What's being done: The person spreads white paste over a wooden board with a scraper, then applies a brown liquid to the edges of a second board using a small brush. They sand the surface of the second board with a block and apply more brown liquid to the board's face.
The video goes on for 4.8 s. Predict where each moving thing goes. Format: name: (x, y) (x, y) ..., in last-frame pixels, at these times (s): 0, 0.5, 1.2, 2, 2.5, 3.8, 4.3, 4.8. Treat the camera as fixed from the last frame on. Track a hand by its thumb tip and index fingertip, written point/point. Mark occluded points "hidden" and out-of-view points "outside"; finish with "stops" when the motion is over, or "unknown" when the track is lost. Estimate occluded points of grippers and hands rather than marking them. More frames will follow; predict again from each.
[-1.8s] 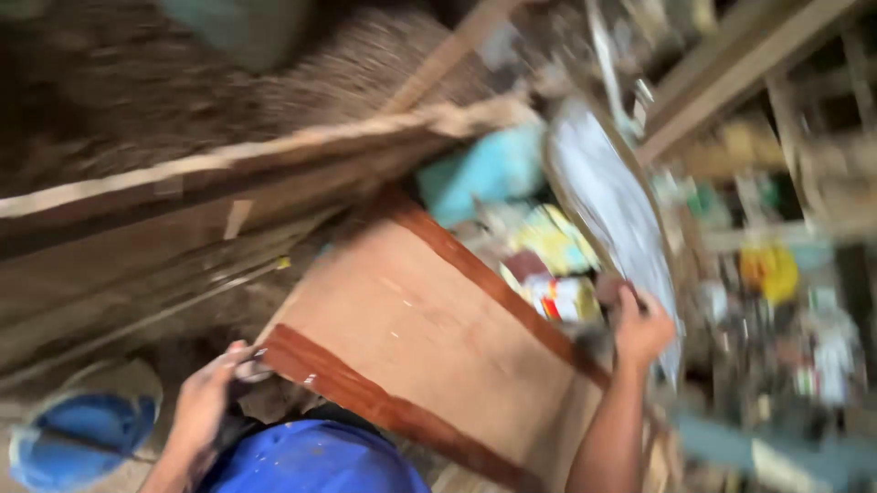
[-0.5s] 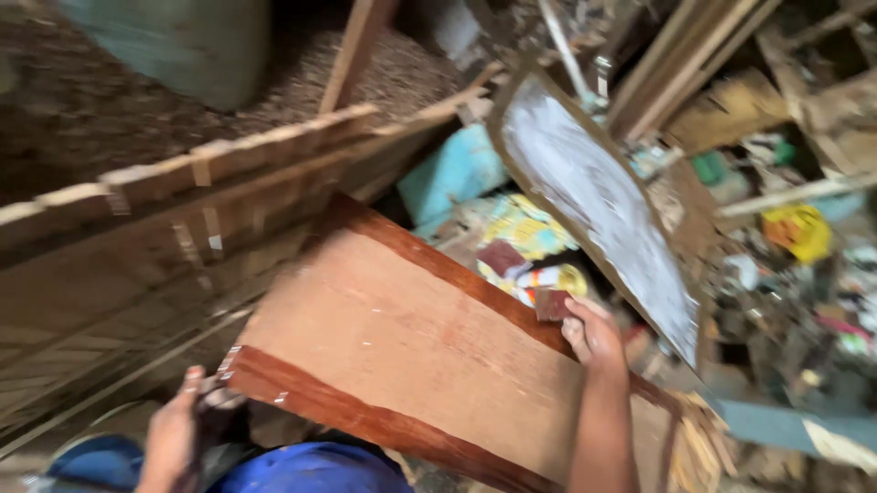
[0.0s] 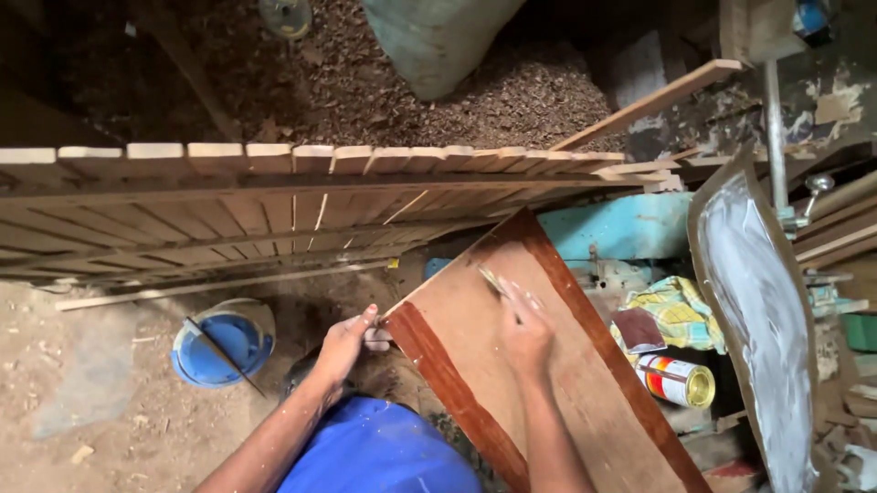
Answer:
small reddish-brown flat scraper: (492, 281) (481, 264) (404, 323) (507, 249) (409, 309) (390, 328) (446, 375) (700, 381)
left hand: (371, 311)/(387, 326) (371, 315)/(387, 333) (353, 311)/(382, 333) (354, 319)/(375, 339) (340, 309)/(375, 330) (320, 301)/(366, 309) (334, 300)/(366, 311) (303, 307)/(314, 311)
right hand: (512, 299)/(511, 286) (498, 285)/(496, 273) (424, 330)/(418, 317) (511, 255)/(509, 245) (415, 328)/(407, 312) (418, 356)/(401, 338) (470, 408)/(459, 388) (712, 391)/(720, 387)

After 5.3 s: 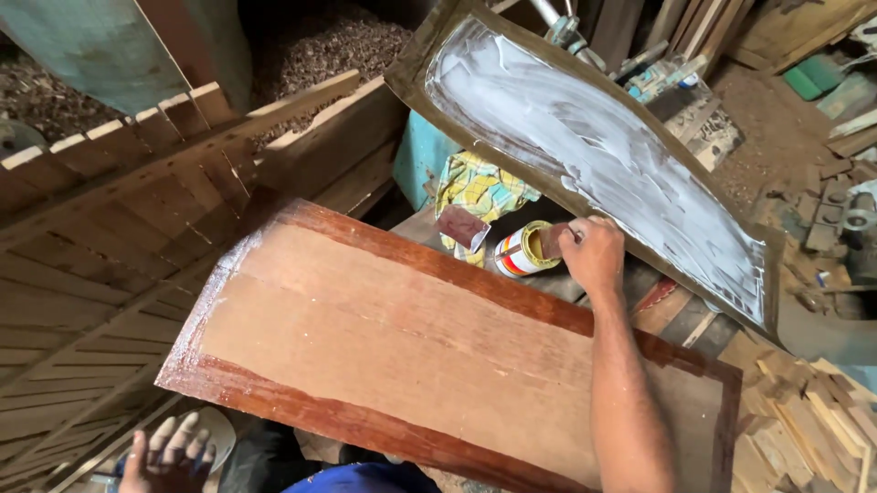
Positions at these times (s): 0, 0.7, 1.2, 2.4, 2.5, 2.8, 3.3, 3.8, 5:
small reddish-brown flat scraper: (554, 241) (573, 231) (486, 307) (253, 287) (243, 319) (250, 305) (211, 426) (299, 244) (150, 476)
left hand: (136, 433)/(172, 422) (141, 444)/(178, 428) (135, 431)/(178, 414) (159, 467)/(195, 449) (159, 468)/(194, 451) (155, 470)/(187, 458) (155, 467)/(186, 454) (161, 463)/(193, 448) (105, 458)/(185, 426)
right hand: (567, 232)/(571, 230) (592, 227)/(590, 225) (500, 295)/(493, 284) (269, 292)/(254, 287) (268, 322)/(251, 315) (267, 308)/(255, 298) (230, 420)/(229, 417) (310, 249)/(305, 240) (186, 487)/(162, 483)

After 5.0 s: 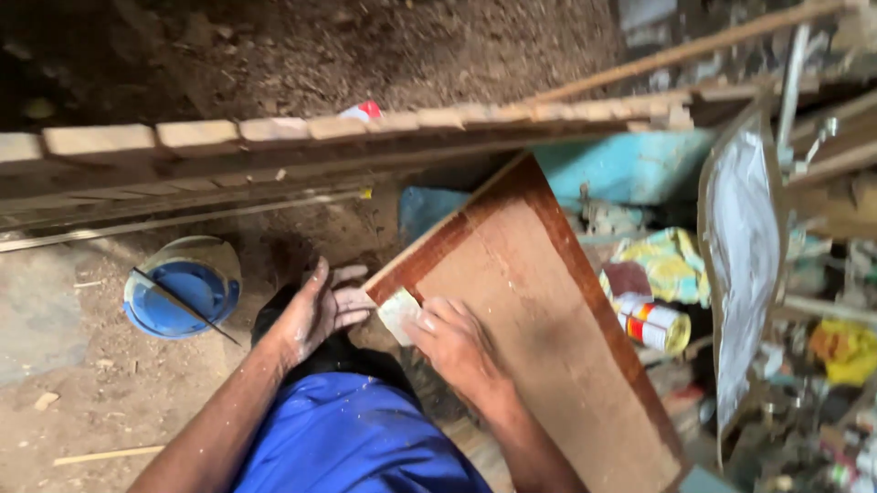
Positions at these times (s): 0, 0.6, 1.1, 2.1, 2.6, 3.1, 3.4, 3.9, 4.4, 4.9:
small reddish-brown flat scraper: (399, 314) (454, 362) (470, 426) (505, 460) outside (513, 469) (512, 433) (516, 359) (442, 290) (432, 277)
left hand: (323, 261)/(367, 272) (319, 250)/(362, 264) (343, 266)/(367, 285) (345, 272)/(343, 288) (326, 269)/(327, 285) (328, 272)/(331, 292) (341, 280)/(345, 302) (441, 313)/(445, 305) (457, 293)/(453, 292) (458, 293)/(453, 292)
right hand: (425, 342)/(410, 327) (468, 380)/(468, 375) (468, 446)/(474, 424) (496, 477)/(498, 469) outside/(534, 488) (502, 472)/(508, 457) (516, 446)/(521, 441) (509, 386)/(507, 374) (610, 427)/(609, 425) (635, 407)/(651, 423)

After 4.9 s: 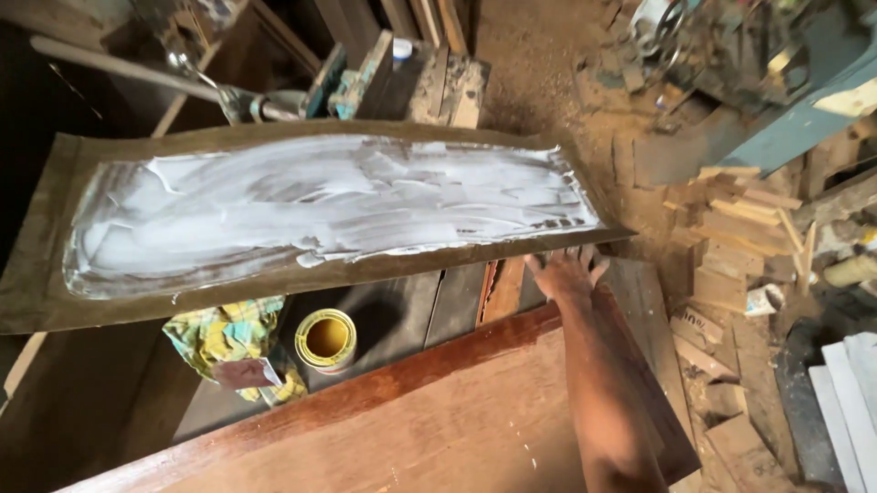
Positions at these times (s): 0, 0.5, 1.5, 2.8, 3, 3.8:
small reddish-brown flat scraper: outside outside outside outside outside (306, 460)
round white can lid: hidden hidden hidden (319, 321) (341, 309) (335, 311)
left hand: (311, 467)/(310, 470) (291, 480)/(292, 485) (292, 482)/(293, 489) outside outside (301, 481)/(316, 471)
right hand: (529, 255)/(562, 233) (551, 235)/(570, 217) (527, 215)/(542, 195) (327, 327)/(332, 277) (336, 304)/(341, 280) (335, 451)/(332, 455)

